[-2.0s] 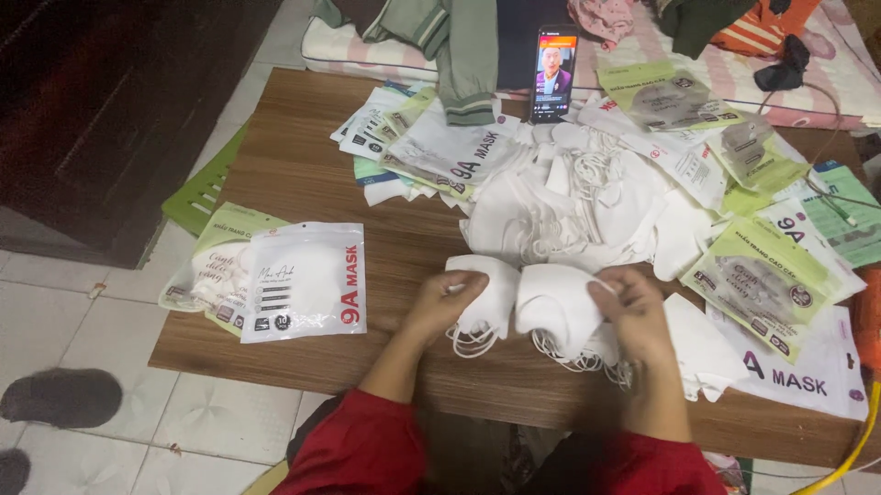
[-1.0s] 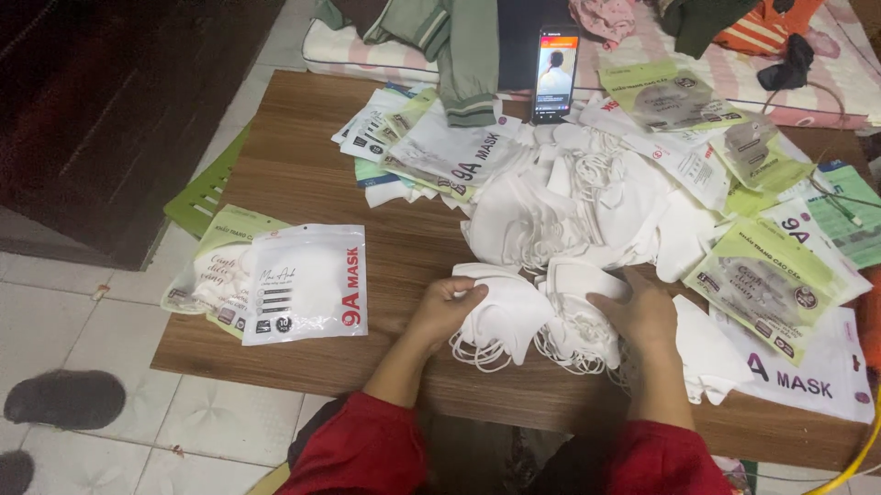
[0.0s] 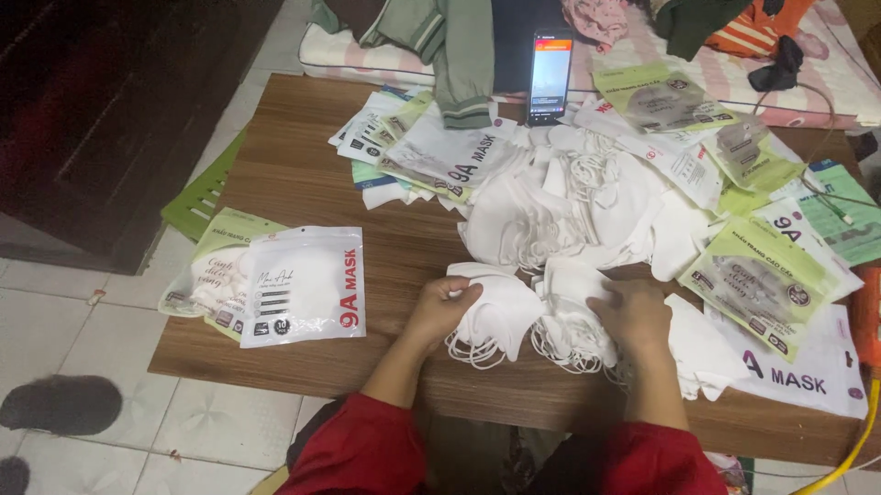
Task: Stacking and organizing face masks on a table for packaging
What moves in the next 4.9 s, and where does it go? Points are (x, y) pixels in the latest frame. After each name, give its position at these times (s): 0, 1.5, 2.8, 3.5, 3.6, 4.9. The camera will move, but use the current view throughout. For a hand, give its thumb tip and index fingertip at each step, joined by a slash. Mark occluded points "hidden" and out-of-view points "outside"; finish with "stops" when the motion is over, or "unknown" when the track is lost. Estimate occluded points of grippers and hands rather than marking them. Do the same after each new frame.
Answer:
white folded face mask: (578, 296) (507, 312) (503, 315) hidden hidden hidden
white folded face mask: hidden (592, 291) (585, 304) (541, 316) (526, 315) (503, 311)
right hand: (591, 300)/(606, 286) (512, 306)/(518, 303) (602, 293)/(622, 274) (563, 288)/(564, 283) (550, 290)/(551, 287) (507, 313)/(524, 285)

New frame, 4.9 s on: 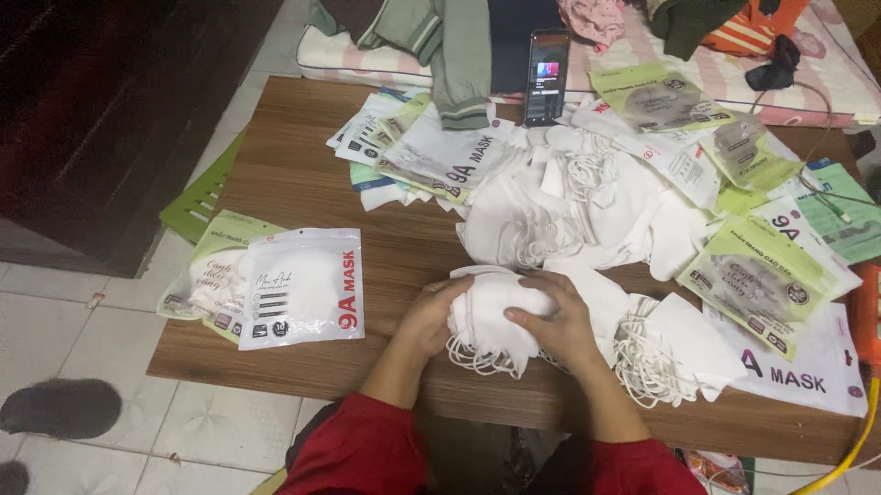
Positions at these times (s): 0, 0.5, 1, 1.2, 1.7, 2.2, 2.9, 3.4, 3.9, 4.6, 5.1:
stack of white face masks: (496, 313) (480, 308) (500, 324) (496, 322) (496, 320) (499, 314) (491, 305) (496, 320) (507, 324) (503, 332) (493, 321)
white folded face mask: (501, 311) (541, 311) (508, 325) (503, 320) (502, 319) (505, 313) (493, 304) hidden hidden hidden hidden
white folded face mask: hidden hidden (588, 289) (588, 289) (588, 289) (578, 298) (564, 293) (521, 317) (516, 320) (508, 332) (533, 314)
left hand: (481, 276)/(483, 284) (474, 278)/(481, 289) (497, 301)/(494, 298) (490, 299)/(487, 295) (483, 296)/(479, 292) (481, 291)/(479, 282) (472, 283)/(481, 265) (487, 286)/(497, 286) (486, 285)/(495, 289) (496, 292)/(500, 295) (481, 282)/(487, 288)
right hand: (506, 313)/(522, 284) (570, 290)/(572, 286) (528, 301)/(531, 297) (541, 295)/(546, 286) (576, 299)/(611, 267) (600, 286)/(610, 277) (597, 276)/(598, 272) (547, 293)/(546, 288) (540, 296)/(542, 286) (515, 304)/(519, 292) (550, 295)/(549, 288)

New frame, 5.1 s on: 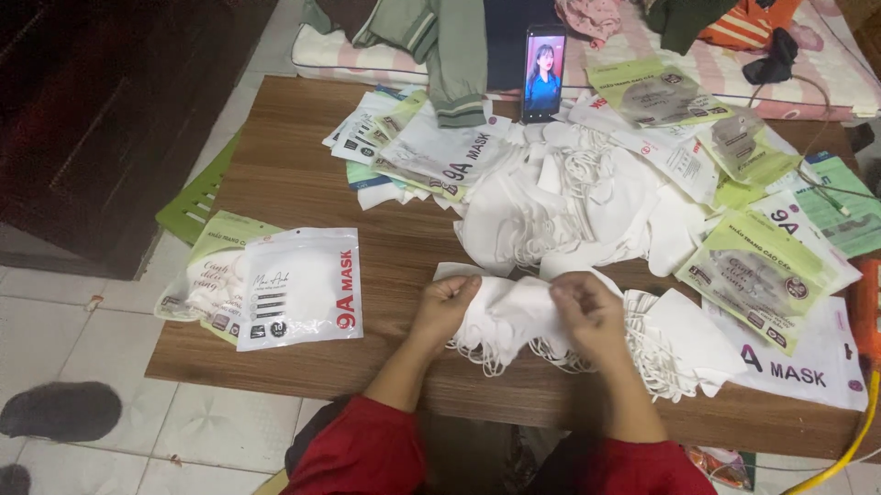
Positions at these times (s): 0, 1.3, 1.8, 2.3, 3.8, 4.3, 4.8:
white folded face mask: (531, 311) (509, 315) (507, 307) (496, 299) hidden hidden hidden
white folded face mask: hidden (581, 287) (581, 287) (573, 291) (500, 304) stops
left hand: (480, 280)/(486, 286) (501, 310)/(501, 277) (486, 305)/(498, 287) (485, 286)/(486, 275) (479, 280)/(483, 281) stops
right hand: (549, 292)/(549, 286) (511, 307)/(521, 289) (578, 288)/(612, 259) (601, 280)/(607, 269) (570, 305)/(593, 271) (582, 290)/(597, 276) (566, 308)/(581, 281)

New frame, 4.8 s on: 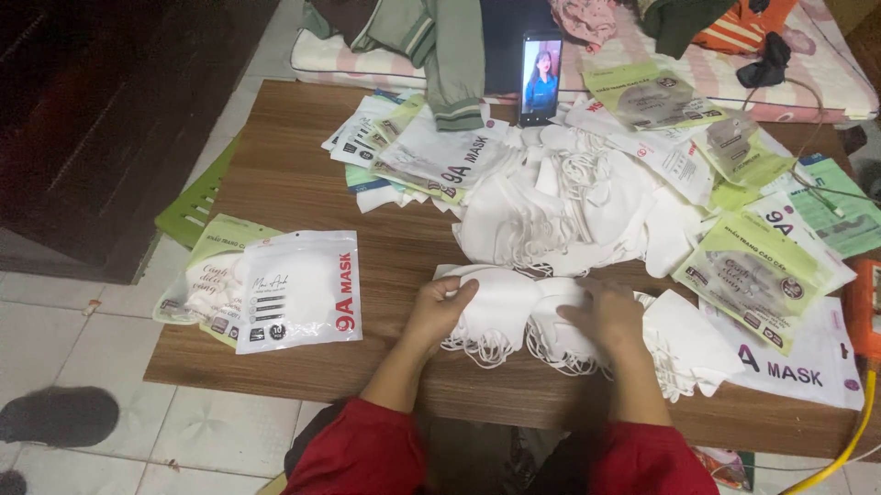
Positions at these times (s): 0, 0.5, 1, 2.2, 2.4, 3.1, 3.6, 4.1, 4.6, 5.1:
white folded face mask: (563, 311) (563, 311) (569, 305) (505, 321) stops
left hand: (478, 283)/(479, 285) (474, 283)/(476, 284) (473, 281)/(473, 283) (490, 294)/(493, 300) (491, 294)/(494, 301) (488, 291)/(492, 299) (484, 290)/(488, 293) stops
right hand: (564, 310)/(579, 283) (584, 294)/(583, 290) (600, 285)/(600, 278) (552, 296)/(554, 286) (565, 306)/(584, 275) (562, 310)/(586, 282) (576, 302)/(590, 288) (588, 294)/(597, 287) (582, 304)/(593, 274) (582, 315)/(590, 297)

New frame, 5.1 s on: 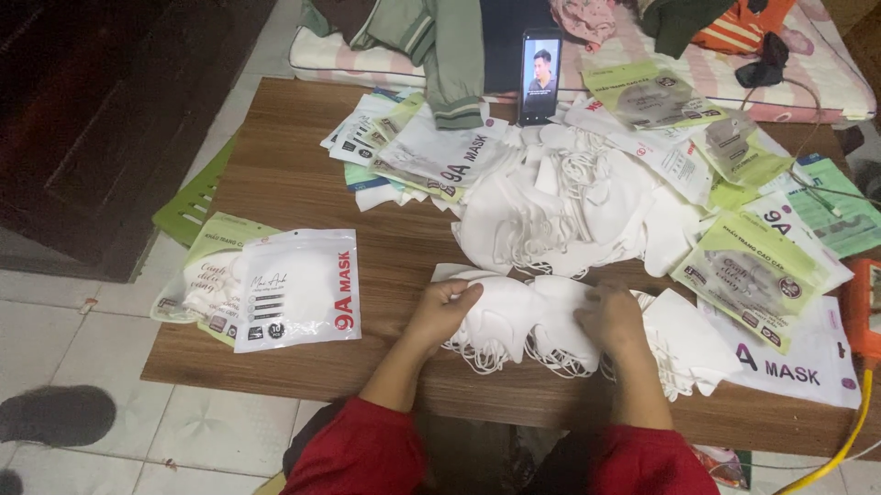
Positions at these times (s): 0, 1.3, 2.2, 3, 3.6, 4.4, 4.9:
stack of white face masks: (496, 316) (490, 308) (499, 322) (495, 312) (495, 305) (434, 257) (423, 253)
white folded face mask: (563, 309) (578, 300) (514, 317) (502, 309) (499, 303) hidden hidden
white folded face mask: hidden hidden hidden (563, 309) (582, 288) hidden hidden
left hand: (482, 286)/(484, 289) (472, 281)/(474, 285) (491, 289)/(493, 291) (484, 285)/(485, 287) (478, 281)/(477, 283) (400, 239)/(413, 230) (398, 241)/(412, 237)
right hand: (581, 313)/(589, 295) (625, 272)/(628, 272) (540, 289)/(542, 289) (560, 309)/(589, 276) (609, 282)/(616, 273) (495, 315)/(503, 284) (470, 317)/(455, 293)

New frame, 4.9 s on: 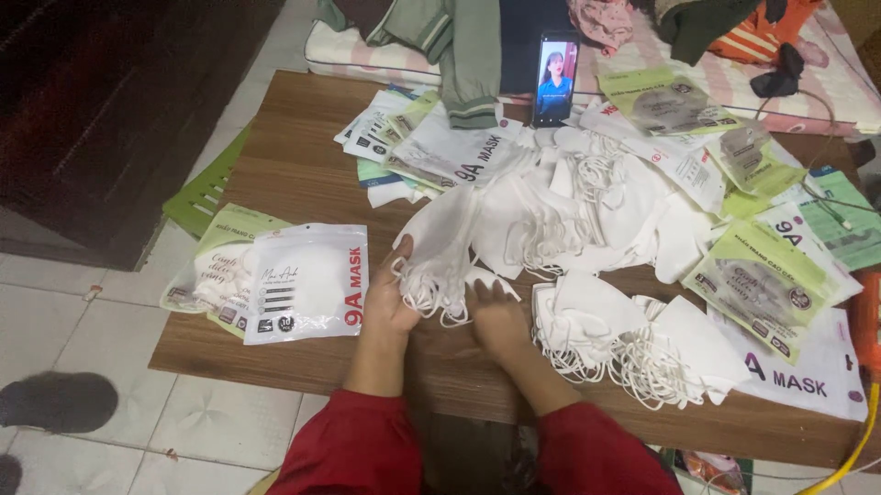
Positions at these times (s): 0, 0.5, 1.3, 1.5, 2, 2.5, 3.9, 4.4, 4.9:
stack of white face masks: (438, 250) (458, 256) (485, 300) (485, 294) (488, 305) (498, 342) (496, 301) stops
left hand: (414, 237)/(427, 234) (428, 242)/(438, 240) (467, 259)/(476, 262) (457, 251)/(472, 272) (471, 256)/(478, 277) (516, 355)/(507, 291) (482, 271)/(493, 277) stops
right hand: (479, 316)/(465, 291) (577, 328)/(582, 289) (502, 311)/(501, 292) (487, 319)/(502, 297) (489, 323)/(493, 303) (497, 356)/(495, 340) (536, 297)/(531, 287) (533, 297)/(533, 278) (529, 300)/(528, 282)

